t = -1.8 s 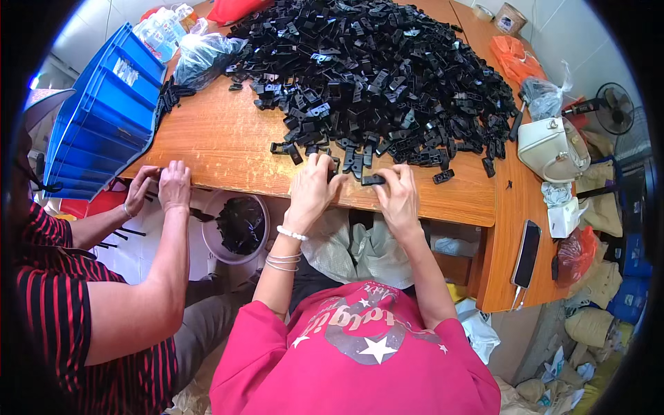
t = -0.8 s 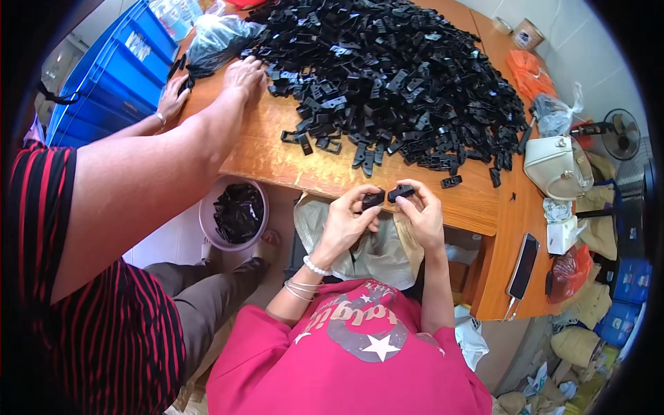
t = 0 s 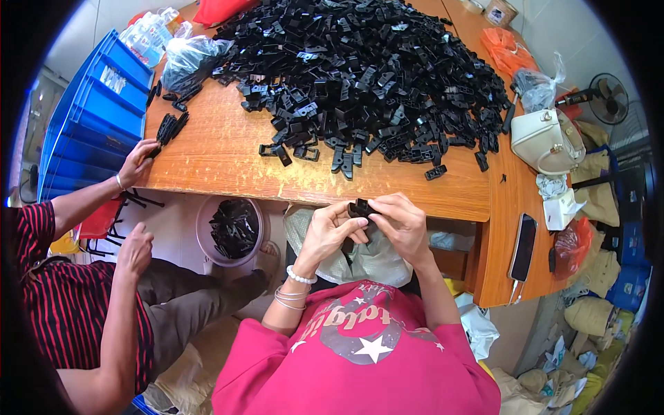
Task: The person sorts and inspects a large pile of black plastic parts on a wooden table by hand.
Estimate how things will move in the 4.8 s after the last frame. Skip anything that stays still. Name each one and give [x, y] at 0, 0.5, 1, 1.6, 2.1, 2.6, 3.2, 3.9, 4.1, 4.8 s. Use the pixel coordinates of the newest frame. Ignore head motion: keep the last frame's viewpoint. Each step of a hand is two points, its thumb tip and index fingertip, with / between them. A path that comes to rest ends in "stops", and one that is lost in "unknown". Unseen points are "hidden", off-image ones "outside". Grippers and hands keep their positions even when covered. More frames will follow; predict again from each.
black plastic frame piece: [358, 210] [349, 220] [379, 227] [371, 218] [362, 215] [363, 217] [322, 188] [355, 203] [357, 199] [376, 205]
black plastic insert: hidden hidden hidden hidden hidden hidden hidden [378, 154] [366, 197] [381, 202]
left hand: [363, 220]/[366, 208] [353, 227]/[352, 216] [380, 234]/[380, 222] [375, 226]/[373, 209] [366, 220]/[368, 223] [363, 226]/[362, 204] [321, 199]/[318, 190] [361, 209]/[356, 190] [366, 207]/[367, 193] [377, 217]/[378, 198]
right hand: [375, 217]/[372, 202] [557, 265]/[560, 267] [535, 227]/[538, 220] [387, 231]/[385, 219] [376, 230]/[375, 220] [375, 226]/[373, 213] [396, 157]/[400, 135] [386, 165]/[385, 146] [376, 203]/[366, 189] [383, 208]/[376, 181]

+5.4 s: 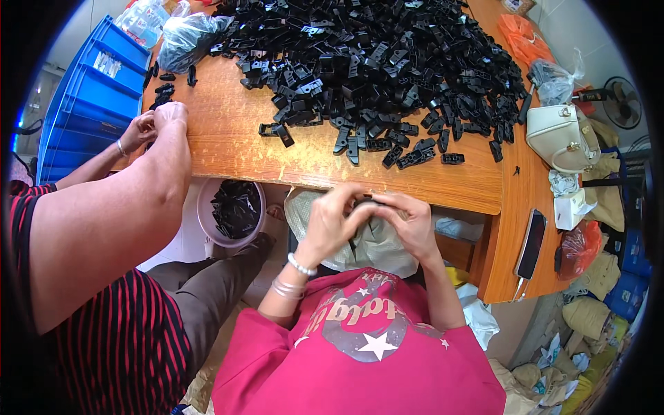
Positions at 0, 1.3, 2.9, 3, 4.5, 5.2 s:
black plastic frame piece: [353, 150] [364, 191] hidden hidden hidden hidden
black plastic insert: [392, 157] [372, 192] hidden hidden hidden hidden
black plastic frame piece: [341, 141] [341, 141] [348, 182] [349, 182] hidden hidden
black plastic insert: [380, 145] [380, 145] [357, 183] [358, 182] hidden hidden
black plastic frame piece: hidden hidden hidden hidden [336, 155] [340, 171]
black plastic insert: hidden hidden hidden hidden [365, 148] [345, 171]
left hand: [367, 204]/[363, 190] [360, 203]/[363, 181] [354, 192]/[354, 172] [354, 191]/[352, 172] [335, 164]/[324, 148] [338, 184]/[338, 171]
right hand: [381, 209]/[376, 201] [373, 202]/[370, 179] [362, 188]/[358, 171] [363, 187]/[359, 171] [364, 154]/[371, 151] [354, 183]/[348, 172]

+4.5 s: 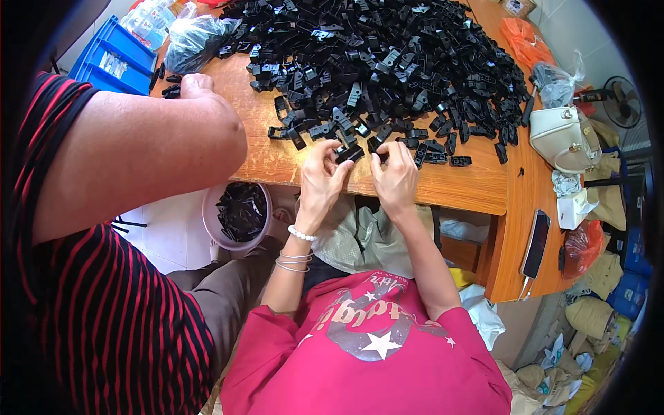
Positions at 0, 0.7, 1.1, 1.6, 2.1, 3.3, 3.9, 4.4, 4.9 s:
black plastic frame piece: [350, 155] [353, 170] [358, 209] hidden hidden hidden hidden hidden hidden
black plastic insert: [378, 148] [358, 170] [361, 209] hidden hidden hidden hidden hidden hidden
black plastic frame piece: hidden [345, 154] [344, 154] [357, 167] [364, 174] hidden hidden hidden hidden
black plastic insert: [420, 156] [420, 156] [420, 156] [418, 156] [372, 177] hidden hidden hidden hidden
black plastic frame piece: hidden hidden hidden hidden hidden [359, 160] [368, 178] hidden hidden
black plastic insert: [436, 158] [436, 158] [436, 158] [436, 158] [436, 158] [416, 161] [378, 177] hidden hidden
black plastic frame piece: hidden hidden hidden hidden hidden [347, 136] [347, 136] [345, 131] [347, 162]
left hand: [348, 163]/[337, 147] [351, 183]/[352, 170] [336, 164]/[339, 149] [360, 173]/[349, 165] [369, 184]/[369, 171] [364, 172]/[357, 156] [381, 188]/[379, 172] [356, 137]/[341, 145] [368, 170]/[357, 151]
right hand: [377, 154]/[384, 152] [367, 183]/[361, 171] [374, 200]/[371, 196] [413, 166]/[421, 154] [382, 189]/[381, 175] [418, 170]/[421, 156] [391, 186]/[387, 171] [403, 163]/[400, 155] [388, 150]/[393, 137]

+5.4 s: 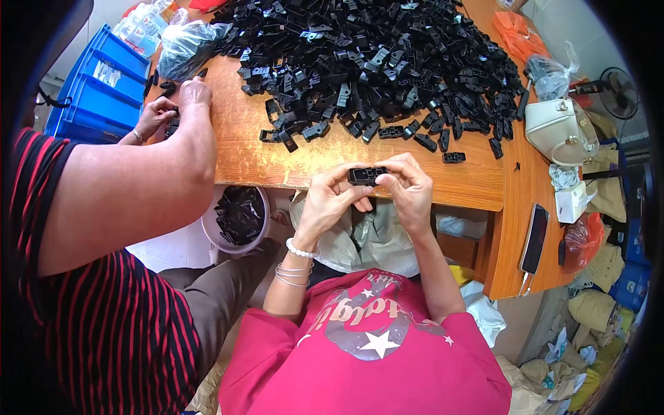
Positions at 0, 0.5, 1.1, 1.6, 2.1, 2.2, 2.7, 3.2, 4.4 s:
black plastic frame piece: [361, 176] [368, 180] [371, 213] hidden hidden hidden hidden hidden hidden
black plastic insert: [372, 175] [375, 178] [375, 213] hidden hidden hidden hidden hidden hidden
black plastic frame piece: [353, 128] [353, 128] [353, 128] [349, 145] [342, 174] [341, 176] [363, 165] [376, 188] hidden
black plastic insert: [391, 132] [391, 132] [391, 132] [391, 139] [393, 150] [380, 158] [371, 166] [382, 187] hidden
left hand: [367, 188]/[367, 168] [371, 191]/[374, 181] [354, 160]/[355, 146] [349, 154]/[346, 150] [356, 157]/[348, 155] [347, 150]/[343, 159] [369, 180]/[373, 167] [375, 173]/[370, 155] [348, 162]/[347, 149]
right hand: [374, 178]/[376, 166] [380, 177]/[381, 169] [382, 187]/[376, 179] [395, 145]/[398, 131] [385, 159]/[393, 149] [380, 167]/[389, 155] [377, 176]/[375, 164] [387, 190]/[384, 177] [373, 153]/[378, 148]

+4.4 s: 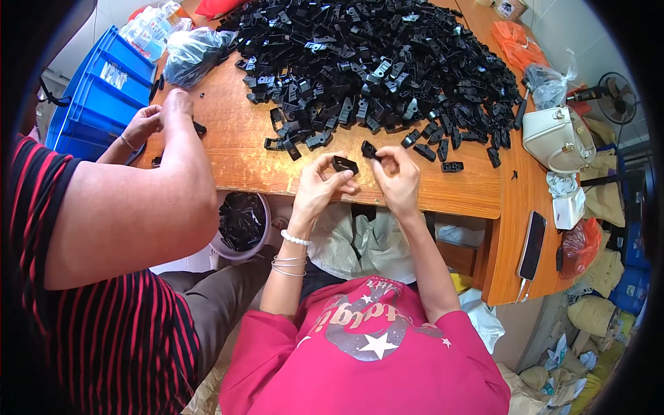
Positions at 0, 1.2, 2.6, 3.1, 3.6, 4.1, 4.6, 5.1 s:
black plastic frame piece: hidden [341, 148] [370, 180] hidden hidden hidden hidden hidden
black plastic insert: [424, 151] [424, 153] [378, 179] hidden hidden hidden hidden hidden
black plastic frame piece: [293, 150] [293, 150] [293, 150] [286, 150] [289, 155] [291, 160] [372, 186] [365, 192]
black plastic insert: [451, 166] [451, 166] [451, 166] [450, 166] [450, 167] [445, 168] [430, 167] [375, 192]
left hand: [350, 171]/[348, 158] [332, 156]/[333, 149] [370, 189]/[373, 168] [297, 150]/[281, 154] [255, 149]/[247, 135] [294, 170]/[287, 153] [372, 195]/[364, 179] [371, 195]/[370, 182]
right hand: [375, 163]/[379, 157] [428, 158]/[433, 150] [382, 187]/[381, 170] [443, 172]/[442, 166] [451, 174]/[454, 161] [438, 169]/[449, 151] [425, 171]/[434, 157] [383, 199]/[380, 185]

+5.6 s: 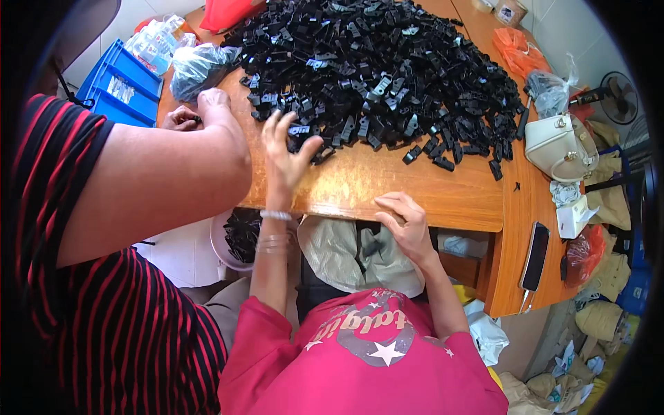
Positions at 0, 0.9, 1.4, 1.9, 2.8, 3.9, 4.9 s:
black plastic frame piece: hidden [357, 202] [361, 197] [437, 240] [447, 221] [449, 220] [409, 243]
pile of black plastic parts: [373, 78] [377, 98] [377, 90] [372, 85] [378, 90] [388, 100] [395, 105]
left hand: [325, 141]/[299, 116] [350, 152]/[334, 126] [371, 203]/[360, 190] [440, 248]/[442, 230] [449, 231]/[458, 211] [453, 229]/[460, 213] [415, 253]/[416, 236]
right hand: [379, 215]/[381, 198] [390, 156]/[407, 126] [472, 139]/[474, 125] [528, 82]/[522, 77] [475, 85]/[474, 83] [517, 145]/[515, 136] [503, 182]/[508, 175]

